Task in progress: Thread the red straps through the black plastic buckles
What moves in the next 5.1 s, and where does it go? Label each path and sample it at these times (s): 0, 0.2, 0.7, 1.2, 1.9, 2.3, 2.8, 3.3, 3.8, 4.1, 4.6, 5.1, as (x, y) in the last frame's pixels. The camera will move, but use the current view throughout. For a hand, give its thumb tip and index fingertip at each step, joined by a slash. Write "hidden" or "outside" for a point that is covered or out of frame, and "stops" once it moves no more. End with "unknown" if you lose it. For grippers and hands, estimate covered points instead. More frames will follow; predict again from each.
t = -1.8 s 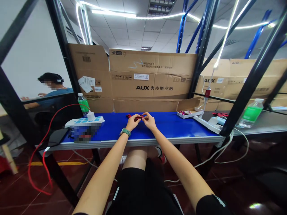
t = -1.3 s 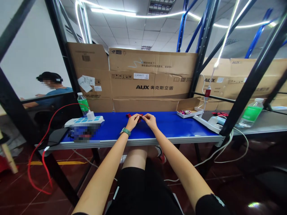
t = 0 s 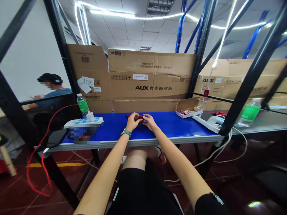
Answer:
red strap: hidden hidden hidden hidden hidden (129, 116) (134, 118) (133, 118) (133, 118) (133, 118) (135, 120) (139, 120)
red strap: (139, 118) (139, 117) (134, 116) (139, 119) (137, 118) (141, 118) (146, 118) stops
left hand: (141, 118)/(139, 117) (138, 117)/(138, 118) (131, 115)/(132, 115) (136, 117)/(137, 118) (134, 116)/(135, 116) (136, 122)/(135, 120) (135, 123)/(136, 121) (131, 122)/(128, 120) (131, 123)/(128, 118) (131, 123)/(131, 120) (133, 124)/(133, 120) (140, 121)/(141, 121)
right hand: (142, 117)/(144, 115) (142, 117)/(142, 116) (141, 119)/(140, 119) (139, 119)/(140, 120) (139, 119)/(141, 120) (150, 121)/(152, 120) (150, 120)/(149, 119) (149, 122)/(154, 119) (149, 122)/(154, 120) (149, 122)/(154, 120) (149, 121)/(153, 119) (143, 123)/(141, 120)

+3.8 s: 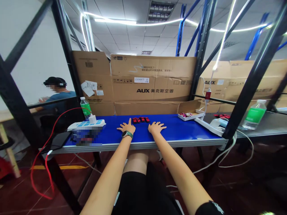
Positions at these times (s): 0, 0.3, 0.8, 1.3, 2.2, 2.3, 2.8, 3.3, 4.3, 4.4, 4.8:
red strap: (135, 121) (135, 121) (136, 122) (140, 123) (142, 125) (142, 124) (141, 123) (142, 123) (139, 122) (135, 121) (122, 128)
left hand: (132, 125)/(129, 121) (133, 126)/(132, 123) (134, 126)/(134, 123) (141, 124)/(142, 124) (143, 128)/(144, 123) (143, 127)/(144, 123) (144, 127)/(143, 123) (143, 127)/(142, 124) (135, 121)/(136, 119) (129, 119)/(129, 116) (121, 123)/(116, 117)
right hand: (150, 125)/(155, 122) (150, 125)/(155, 122) (150, 124)/(154, 122) (144, 125)/(142, 123) (147, 123)/(145, 124) (147, 123)/(145, 124) (146, 122)/(146, 124) (150, 120)/(148, 121) (141, 127)/(143, 126) (142, 127)/(143, 125) (148, 126)/(150, 121)

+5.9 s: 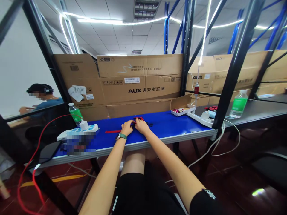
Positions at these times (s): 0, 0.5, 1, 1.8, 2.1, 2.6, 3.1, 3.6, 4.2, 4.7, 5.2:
red strap: (134, 122) (134, 123) (135, 125) (136, 123) (137, 122) (137, 121) (136, 122) (138, 124) (134, 124) (127, 121) (112, 134)
black plastic buckle: hidden hidden hidden hidden hidden hidden hidden hidden hidden (138, 123) (156, 121)
left hand: (131, 127)/(135, 122) (134, 125)/(135, 122) (136, 126)/(137, 124) (138, 125)/(137, 124) (138, 125)/(137, 124) (138, 124)/(137, 122) (137, 124)/(137, 122) (137, 126)/(136, 123) (133, 124)/(134, 120) (119, 120)/(119, 116) (120, 123)/(122, 119)
right hand: (136, 124)/(135, 121) (138, 122)/(137, 121) (139, 123)/(139, 123) (141, 120)/(141, 121) (141, 120)/(140, 121) (143, 117)/(141, 119) (140, 118)/(140, 120) (149, 119)/(150, 114) (135, 126)/(135, 123) (140, 126)/(140, 123) (137, 125)/(136, 122)

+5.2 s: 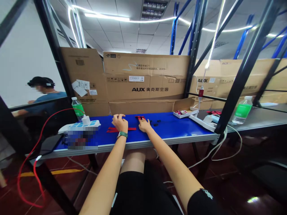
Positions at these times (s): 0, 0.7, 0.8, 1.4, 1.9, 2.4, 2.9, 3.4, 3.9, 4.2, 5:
red strap: hidden (137, 123) (137, 123) (139, 122) (139, 122) (142, 122) (136, 122) (116, 126) stops
left hand: (123, 120)/(125, 116) (136, 125)/(138, 122) (136, 125)/(137, 122) (140, 124)/(140, 121) (141, 124)/(139, 123) (138, 123)/(139, 120) (135, 122)/(136, 118) (118, 122)/(114, 117) (132, 123)/(136, 118) (135, 123)/(138, 118) (138, 124)/(138, 122)
right hand: (139, 124)/(138, 120) (143, 122)/(139, 121) (143, 122)/(139, 121) (144, 119)/(142, 121) (144, 118)/(143, 119) (152, 119)/(154, 113) (137, 124)/(137, 122) (144, 124)/(144, 119) (142, 122)/(140, 120) (142, 121)/(137, 119) (141, 121)/(139, 120)

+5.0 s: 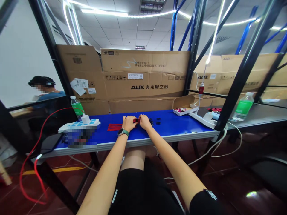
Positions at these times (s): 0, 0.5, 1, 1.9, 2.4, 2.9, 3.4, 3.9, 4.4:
red strap: (136, 121) (137, 121) (137, 120) (137, 120) (135, 120) (117, 125) (117, 125) (117, 125) (115, 124)
left hand: (137, 122)/(137, 120) (138, 123)/(138, 120) (137, 121)/(138, 119) (134, 121)/(137, 116) (131, 118)/(133, 116) (116, 120)/(112, 116) (135, 123)/(137, 121) (135, 123)/(136, 122) (130, 123)/(127, 121)
right hand: (141, 120)/(139, 119) (141, 119)/(140, 120) (140, 118)/(140, 119) (138, 121)/(137, 117) (137, 121)/(138, 120) (144, 122)/(145, 118) (136, 124)/(135, 123) stops

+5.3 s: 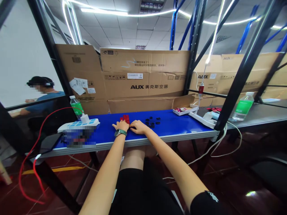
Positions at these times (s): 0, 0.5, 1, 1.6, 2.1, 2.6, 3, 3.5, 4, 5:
red strap: (126, 119) (127, 121) (129, 121) (129, 121) (129, 121) (127, 123) (128, 121) (129, 123) stops
left hand: (127, 124)/(127, 123) (124, 124)/(123, 122) (122, 124)/(121, 122) (121, 123)/(120, 123) (123, 124)/(122, 121) (122, 125)/(123, 123) (126, 125)/(127, 123) (124, 124)/(122, 123) (124, 124)/(123, 123) (126, 123)/(126, 121)
right hand: (131, 129)/(129, 128) (132, 129)/(131, 128) (133, 126)/(133, 124) (134, 126)/(133, 124) (134, 125)/(134, 123) (132, 128)/(128, 127) (133, 129)/(131, 129) (133, 128)/(130, 129) (135, 126)/(131, 123) (133, 127)/(129, 125)

